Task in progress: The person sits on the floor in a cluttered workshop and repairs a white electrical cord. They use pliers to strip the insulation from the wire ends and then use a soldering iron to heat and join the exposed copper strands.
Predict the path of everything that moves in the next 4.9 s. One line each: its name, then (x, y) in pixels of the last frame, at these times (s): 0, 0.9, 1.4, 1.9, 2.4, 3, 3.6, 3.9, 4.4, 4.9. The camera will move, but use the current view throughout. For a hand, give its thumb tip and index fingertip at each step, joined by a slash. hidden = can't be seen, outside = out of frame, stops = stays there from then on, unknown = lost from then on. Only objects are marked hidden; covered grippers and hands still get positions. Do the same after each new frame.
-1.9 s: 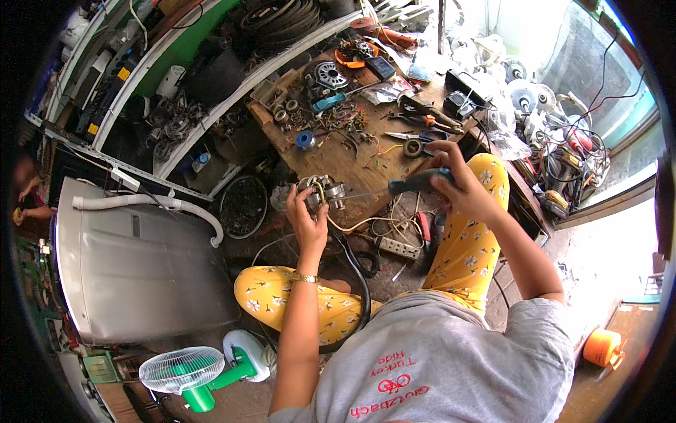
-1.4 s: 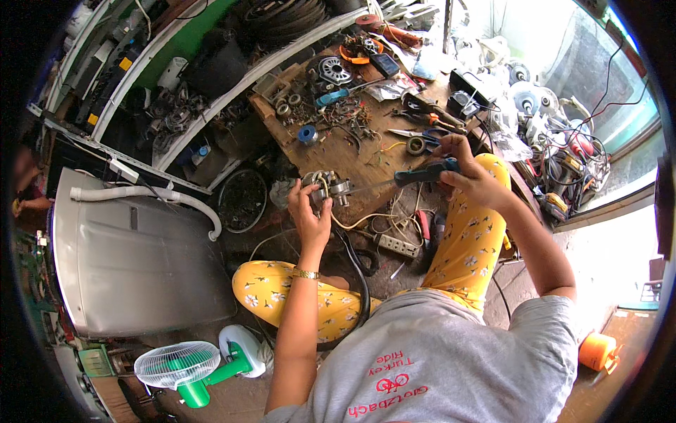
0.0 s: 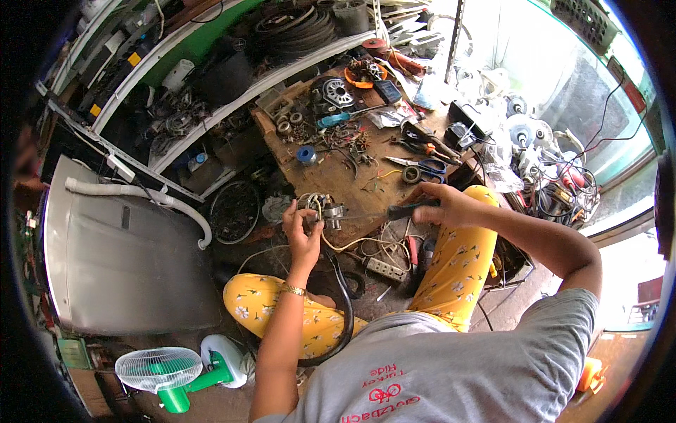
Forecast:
fan motor on black tubular stand: (318, 213) (318, 210) (321, 212) (321, 214) (299, 223) (205, 221) (245, 101) (323, 103) (340, 84) (338, 87)
white electrical cord: (351, 244) (351, 244) (351, 244) (351, 244) (337, 250) (262, 238) (347, 192) (385, 167) (373, 117) (384, 115)
long screwdriver with teal and black handle: (395, 213) (395, 217) (393, 221) (423, 125) (404, 137) stops
left hand: (322, 223)/(313, 214) (322, 223)/(315, 217) (323, 220)/(314, 214) (315, 235)/(304, 217) (306, 240)/(298, 236) (219, 232)/(206, 229) (261, 126)/(244, 114) (331, 126)/(312, 113) (346, 121)/(336, 99) (350, 148)/(325, 127)
right hand: (415, 212)/(411, 196) (409, 227)/(407, 213) (401, 219)/(403, 213) (430, 138)/(437, 124) (340, 161)/(329, 148) (300, 189)/(299, 167) (349, 200)/(332, 153) (386, 178)/(372, 149) (384, 171)/(372, 142) (386, 132)/(386, 124)

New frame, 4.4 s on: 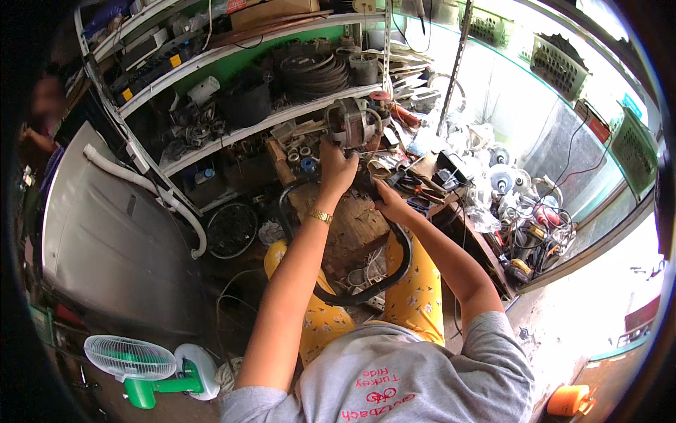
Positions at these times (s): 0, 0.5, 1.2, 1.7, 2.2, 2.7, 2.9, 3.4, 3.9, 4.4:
white electrical cord: (376, 151) (385, 152) (364, 209) (356, 214) (367, 217) (329, 187) (310, 176) (344, 189) (333, 185) (341, 181)
blue-handled scissors: (408, 204) (408, 204) (408, 204) (408, 204) (402, 202) (435, 195) (432, 203) (370, 253) stops
left hand: (352, 156)/(346, 137) (353, 177)/(336, 156) (352, 261)/(361, 259) (309, 301)/(312, 295) (324, 314)/(328, 305) (312, 290)/(321, 289) (322, 262)/(332, 253) (338, 240)/(347, 228) (340, 244)/(344, 235) (338, 235)/(332, 218)
right hand: (377, 204)/(369, 178) (383, 169)/(383, 163) (372, 186)/(365, 186) (416, 192)/(415, 186) (412, 207)/(404, 200) (432, 194)/(433, 181) (421, 228)/(421, 203) (353, 263)/(361, 241) (358, 259)/(367, 241) (358, 268)/(363, 239)

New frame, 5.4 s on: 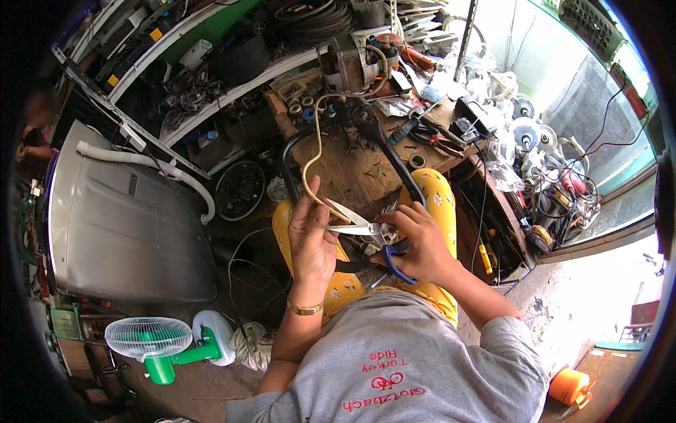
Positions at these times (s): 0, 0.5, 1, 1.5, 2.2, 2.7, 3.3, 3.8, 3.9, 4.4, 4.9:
white electrical cord: (319, 140) (316, 139) (317, 140) (316, 141) (334, 137) (342, 140) (346, 143) (355, 147) (356, 145) (365, 142) (355, 142)
blue-handled scissors: (376, 232) (376, 231) (380, 234) (382, 235) (358, 179) (373, 179) (373, 179) (373, 179) (373, 178) (370, 178) (360, 187)
left hand: (321, 210)/(315, 178) (326, 210)/(316, 181) (320, 213)/(317, 185) (328, 216)/(325, 193) (307, 206)/(300, 186) (327, 195)/(324, 186) (345, 198)/(345, 187) (347, 208)/(344, 202) (334, 202)/(333, 198) (325, 191)/(327, 187) (315, 197)/(316, 188)
right hand: (379, 256)/(384, 219) (386, 250)/(384, 221) (391, 249)/(385, 224) (391, 253)/(388, 224) (364, 189)/(364, 179) (364, 211)/(364, 203) (365, 229)/(365, 220) (363, 214)/(366, 210) (365, 198)/(364, 196) (363, 203)/(366, 194) (360, 192)/(361, 186)

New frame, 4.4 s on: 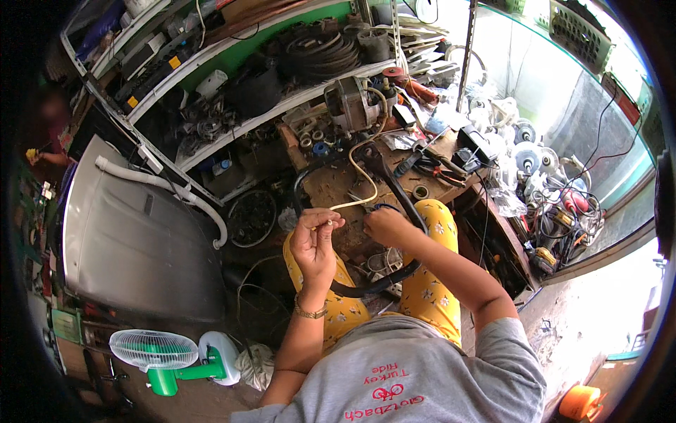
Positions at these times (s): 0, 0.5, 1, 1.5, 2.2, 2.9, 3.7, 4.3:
white electrical cord: (365, 177) (356, 177) (362, 178) (364, 178) (379, 184) (379, 183) (378, 179) (378, 175)
blue-handled scissors: (375, 209) (365, 218) (402, 256) (399, 260) (398, 274) (388, 269) (396, 259) (370, 209)
left hand: (330, 221)/(332, 217) (321, 226)/(321, 219) (340, 232)/(335, 231) (345, 236)/(340, 234) (351, 250)/(346, 247) (339, 250)/(333, 247) (321, 228)/(315, 227) (306, 206)/(305, 203)
right hand: (369, 233)/(372, 225) (365, 223)/(367, 217) (408, 289)/(404, 255) (407, 292)/(401, 260) (403, 297)/(395, 271) (395, 287)/(388, 256) (400, 285)/(384, 265) (361, 216)/(364, 213)

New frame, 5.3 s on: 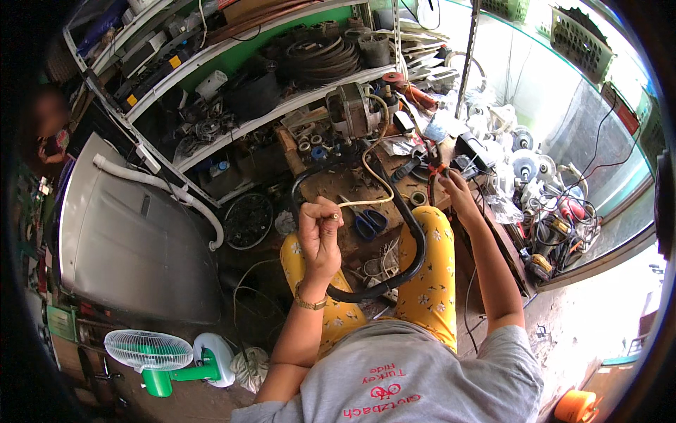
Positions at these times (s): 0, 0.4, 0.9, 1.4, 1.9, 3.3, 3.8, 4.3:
long screwdriver with teal and black handle: (410, 166) (410, 166) (410, 166) (410, 166) (410, 166) (410, 166) (403, 165) (398, 184)
orange and black pliers: (436, 170) (419, 218) (419, 235) (414, 246) (390, 257) (423, 189) stops
left hand: (338, 216)/(338, 215) (352, 237)/(348, 233) (367, 252)/(359, 245) (367, 254)/(360, 249) (344, 251)/(353, 243) (302, 242)/(291, 237) (333, 225)/(327, 222) (348, 224)/(343, 222)
right hand: (441, 185)/(443, 173) (436, 232)/(420, 212) (446, 242)/(442, 231) (442, 251)/(424, 237) (405, 272)/(401, 261) (417, 160)/(415, 156) (414, 178)/(415, 177) (418, 170)/(419, 172)

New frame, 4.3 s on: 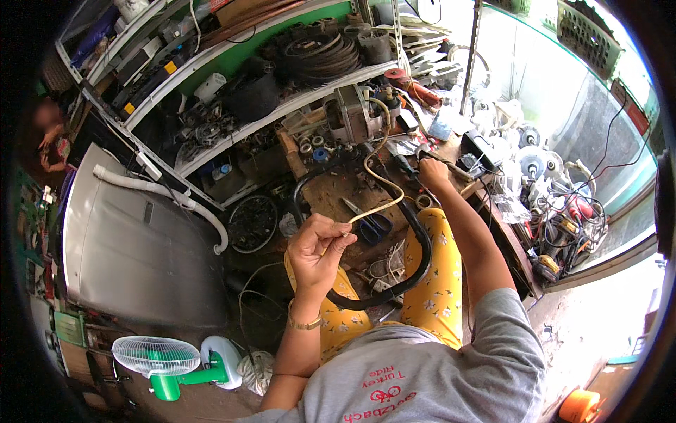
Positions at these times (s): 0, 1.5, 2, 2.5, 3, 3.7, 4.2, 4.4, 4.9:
white electrical cord: (392, 186) (385, 187) (383, 189) (388, 191) (409, 187) (395, 187) (398, 184) stops
teal-handled wire cutters: (427, 161) (384, 248) (381, 250) (381, 262) (360, 273) (367, 262) (367, 255) (368, 249) (363, 260)
left hand: (350, 234)/(344, 232) (356, 242)/(347, 244) (354, 242)/(346, 247) (355, 246)/(347, 248) (335, 240)/(341, 239) (344, 246)/(341, 247) (348, 239)/(342, 239) (351, 239)/(337, 234) (341, 239)/(335, 231)
right hand: (424, 169)/(426, 172) (414, 257)/(404, 243) (411, 255)/(397, 240) (394, 268)/(389, 263) (369, 284)/(365, 278) (389, 272)/(378, 255) (391, 270)/(379, 256) (386, 264)/(380, 254) (375, 276)/(377, 272)

